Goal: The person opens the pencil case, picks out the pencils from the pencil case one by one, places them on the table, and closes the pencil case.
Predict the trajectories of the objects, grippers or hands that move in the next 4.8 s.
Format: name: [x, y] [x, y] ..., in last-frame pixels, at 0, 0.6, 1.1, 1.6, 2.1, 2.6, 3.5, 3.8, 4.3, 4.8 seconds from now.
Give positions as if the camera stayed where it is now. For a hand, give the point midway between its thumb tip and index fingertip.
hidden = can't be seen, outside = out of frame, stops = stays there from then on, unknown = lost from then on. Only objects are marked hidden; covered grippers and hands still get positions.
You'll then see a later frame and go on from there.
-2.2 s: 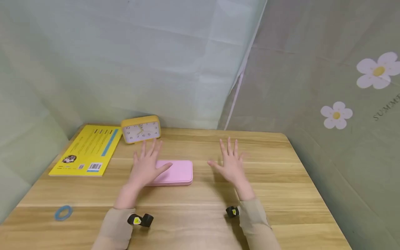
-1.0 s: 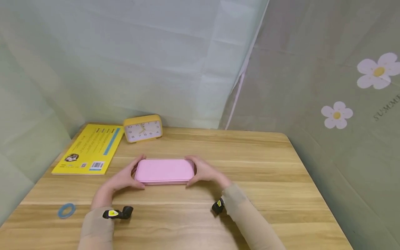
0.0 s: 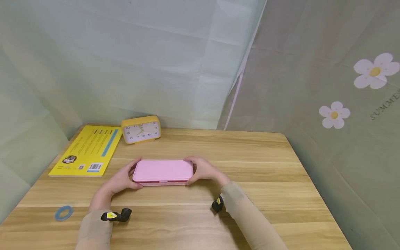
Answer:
pink pencil case: [163, 172] [163, 172] [163, 172] [164, 168] [165, 163] stops
right hand: [178, 173] [178, 169] [178, 167] [180, 151] [182, 141] [184, 143] [184, 144] [183, 141] [175, 148] [172, 159]

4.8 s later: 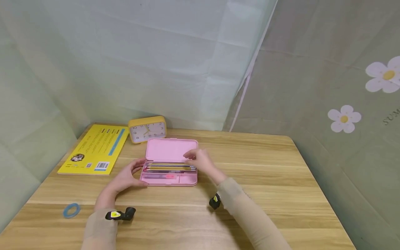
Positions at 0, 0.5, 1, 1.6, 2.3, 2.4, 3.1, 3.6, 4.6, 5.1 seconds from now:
yellow pencil: hidden hidden hidden [169, 163] [170, 163] [172, 163] [205, 153] [229, 158] [227, 165] [227, 165]
right hand: [178, 160] [176, 165] [176, 165] [174, 166] [175, 164] [176, 163] [212, 156] [233, 161] [231, 166] [230, 166]

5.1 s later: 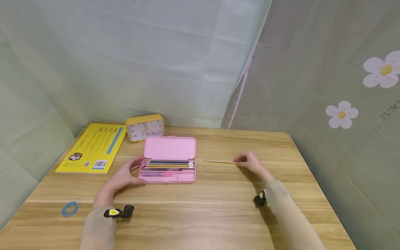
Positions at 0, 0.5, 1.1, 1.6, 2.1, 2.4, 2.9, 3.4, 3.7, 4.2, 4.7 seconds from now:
right hand: [228, 163] [219, 155] [190, 155] [178, 164] [177, 167] stops

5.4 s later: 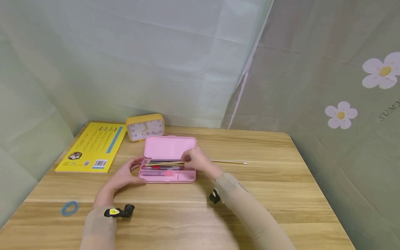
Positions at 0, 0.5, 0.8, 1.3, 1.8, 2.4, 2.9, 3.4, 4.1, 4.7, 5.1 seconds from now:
yellow pencil: [168, 164] [176, 155] [186, 152] [212, 154] [228, 163] stops
right hand: [177, 164] [188, 158] [198, 155] [222, 158] [238, 165] [236, 167] [234, 168] [234, 168] [232, 164] [206, 150] [185, 149]

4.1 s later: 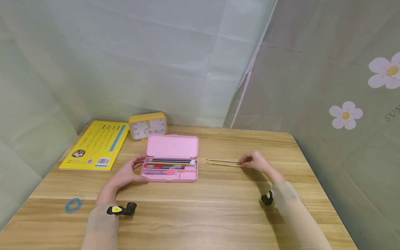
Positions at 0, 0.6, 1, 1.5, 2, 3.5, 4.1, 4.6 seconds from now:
right hand: [234, 164] [208, 149] [187, 148] [179, 159] [178, 165] stops

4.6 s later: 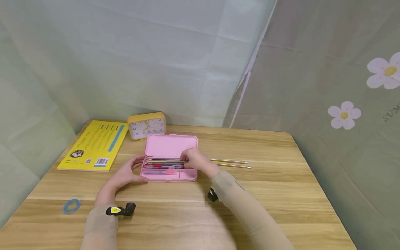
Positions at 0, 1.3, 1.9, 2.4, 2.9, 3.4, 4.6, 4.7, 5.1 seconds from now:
yellow pencil: [169, 160] [171, 159] [187, 150] [209, 150] [228, 162] [229, 167] stops
right hand: [176, 164] [179, 160] [196, 152] [218, 153] [232, 163] [235, 168] stops

